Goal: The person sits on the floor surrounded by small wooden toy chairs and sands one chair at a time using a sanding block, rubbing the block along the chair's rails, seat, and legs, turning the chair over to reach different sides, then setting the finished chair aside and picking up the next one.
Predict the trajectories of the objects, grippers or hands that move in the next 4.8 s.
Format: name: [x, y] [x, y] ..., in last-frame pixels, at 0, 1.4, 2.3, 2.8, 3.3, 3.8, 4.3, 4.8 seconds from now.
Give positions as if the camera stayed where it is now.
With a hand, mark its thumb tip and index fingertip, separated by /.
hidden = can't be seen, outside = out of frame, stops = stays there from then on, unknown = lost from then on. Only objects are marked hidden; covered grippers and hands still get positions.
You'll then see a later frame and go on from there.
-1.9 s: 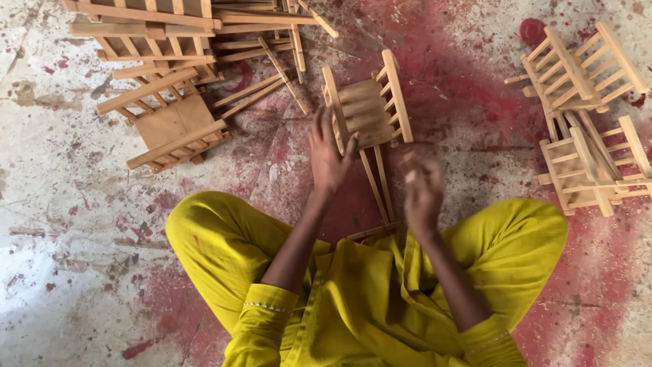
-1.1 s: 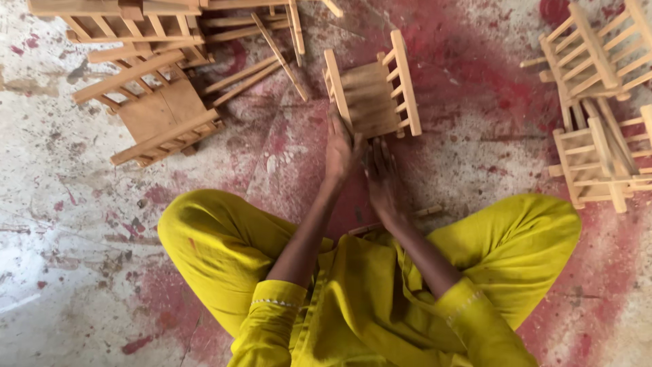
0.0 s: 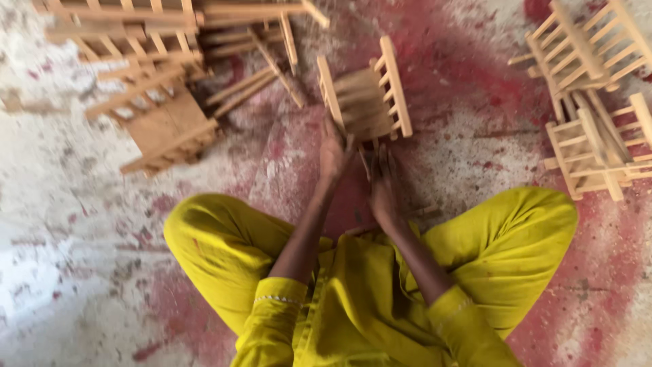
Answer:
wooden toy cart with slatted rails and long shafts: [363, 102] [367, 112] [365, 112] [365, 108] [363, 116] [362, 117] [365, 121] [366, 124]
folded gray sandpaper: [375, 160] [418, 151] [405, 146] [366, 128] [358, 113] [350, 97] [349, 102] [350, 115]
left hand: [356, 130]/[327, 100] [362, 138]/[331, 121] [365, 140]/[335, 123] [356, 129]/[327, 118] [352, 133]/[326, 118] [349, 137]/[324, 118] [346, 128]/[328, 115] [347, 132]/[331, 118]
right hand: [372, 179]/[371, 155] [420, 143]/[424, 133] [395, 139]/[408, 130] [367, 160]/[361, 128] [353, 130]/[354, 105] [346, 121]/[351, 92] [341, 134]/[339, 104] [342, 141]/[343, 110]

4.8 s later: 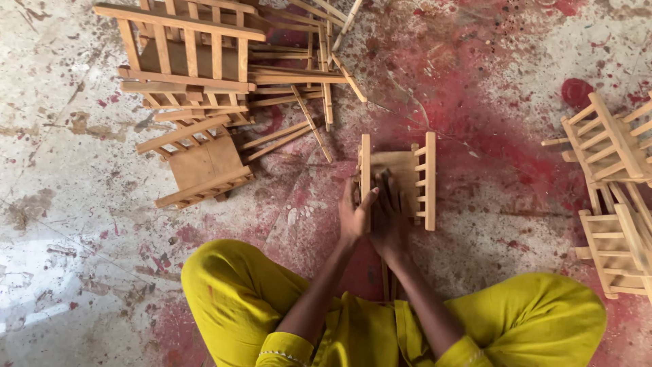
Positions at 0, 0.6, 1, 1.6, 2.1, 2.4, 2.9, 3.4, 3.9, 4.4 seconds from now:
wooden toy cart with slatted rails and long shafts: [394, 183] [390, 185] [391, 184] [392, 185] [393, 185] [391, 183] [392, 180] [451, 150] [551, 114] [410, 225]
folded gray sandpaper: [380, 174] [389, 162] [395, 160] [388, 167] [387, 179] [386, 186] [385, 197] hidden hidden hidden
left hand: [374, 189]/[360, 172] [370, 193]/[360, 176] [369, 193]/[356, 175] [372, 194]/[349, 174] [372, 196]/[353, 175] [370, 196]/[355, 179] [363, 182]/[353, 165] [376, 171]/[381, 156] [405, 222]/[401, 173] [358, 236]/[363, 211]
right hand: [369, 197]/[374, 169] [372, 185]/[394, 158] [375, 188]/[397, 163] [369, 194]/[376, 167] [372, 218]/[373, 191] [380, 196]/[387, 176] [376, 214]/[380, 194] [415, 184]/[428, 168] [514, 184]/[533, 169] [430, 295]/[426, 265]

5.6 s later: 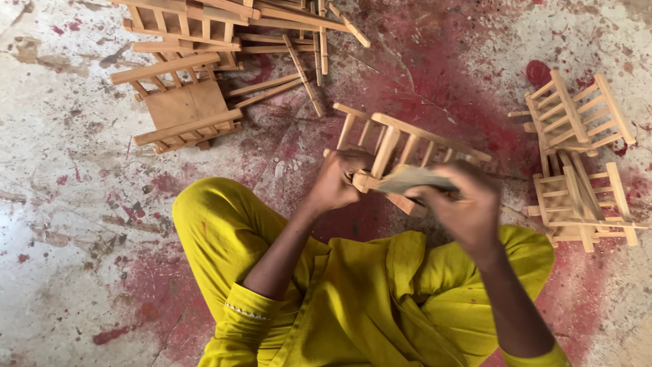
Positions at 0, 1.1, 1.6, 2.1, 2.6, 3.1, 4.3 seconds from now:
wooden toy cart with slatted rails and long shafts: [407, 165] [383, 152] [387, 156] [390, 159] [384, 158] [383, 147] [375, 131]
folded gray sandpaper: [413, 180] [428, 179] [430, 185] [425, 187] [417, 180] [473, 147] [446, 142]
left hand: [363, 188]/[374, 170] [346, 172]/[351, 166] [345, 178]/[347, 168] [351, 177]/[356, 170] [354, 177]/[359, 168] [348, 172]/[357, 156] [349, 156]/[362, 142]
right hand: [418, 187]/[430, 174] [420, 183]/[432, 168] [422, 184]/[430, 175] [413, 184]/[423, 175] [409, 184]/[418, 168] [462, 146]/[467, 141] [444, 157]/[437, 134]

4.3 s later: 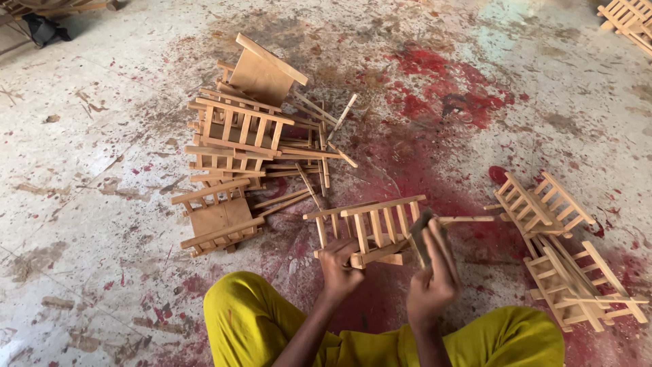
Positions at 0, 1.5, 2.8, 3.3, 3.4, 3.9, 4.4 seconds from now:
wooden toy cart with slatted rails and long shafts: [373, 233] [364, 242] [358, 235] [363, 240] [364, 240] [366, 239] [359, 236]
folded gray sandpaper: [423, 234] [383, 236] [389, 241] [390, 233] [395, 233] [380, 239] [370, 258]
left hand: [353, 257]/[363, 244] [351, 271]/[352, 259] [344, 263]/[347, 254] [349, 265]/[356, 256] [355, 261]/[358, 258] [356, 268]/[360, 257] [354, 262]/[355, 258]
right hand: [425, 246]/[414, 229] [384, 255]/[373, 237] [405, 259]/[398, 242] [391, 256]/[378, 230] [394, 255]/[388, 228] [387, 258]/[375, 235] [389, 270]/[372, 249]

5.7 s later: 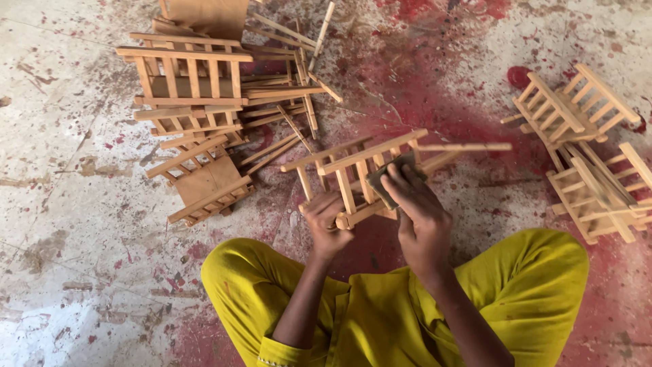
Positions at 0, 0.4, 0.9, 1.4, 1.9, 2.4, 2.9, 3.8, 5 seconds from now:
folded gray sandpaper: [392, 177] [399, 182] [401, 182] [389, 200] [392, 203] [389, 213] [412, 188] [425, 155] [373, 180]
right hand: [417, 192]/[397, 170] [419, 194]/[406, 178] [411, 198]/[393, 190] [406, 208]/[386, 202] [407, 196]/[394, 195] [406, 199]/[392, 202] [434, 184]/[429, 175] [425, 166]/[409, 162] [383, 190]/[366, 184]

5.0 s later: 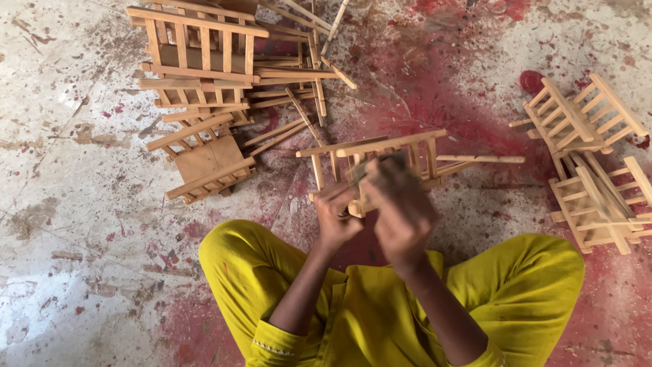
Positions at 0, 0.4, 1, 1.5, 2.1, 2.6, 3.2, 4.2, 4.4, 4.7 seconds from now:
wooden toy cart with slatted rails and long shafts: [381, 173] [378, 168] [383, 173] [379, 160] [395, 169] [390, 165] [401, 170] [385, 159] [383, 160] [375, 163]
folded gray sandpaper: [381, 170] [397, 180] [393, 184] [495, 182] [380, 187] [373, 200] [391, 203] [383, 231] [376, 230] [420, 210]
left hand: [361, 207]/[361, 195] [359, 198]/[364, 188] [368, 209]/[367, 199] [363, 188]/[363, 189] [370, 178]/[378, 175] [363, 176]/[374, 174] [372, 179]/[385, 182] [345, 170]/[359, 168] [341, 170]/[355, 166] [345, 171]/[355, 163]
right hand: [390, 181]/[374, 174] [402, 188]/[387, 181] [410, 180]/[396, 176] [494, 196]/[497, 193] [385, 186]/[384, 172] [380, 193]/[377, 181] [390, 196]/[393, 186] [389, 224]/[378, 208] [387, 227]/[377, 213] [420, 215]/[404, 197]

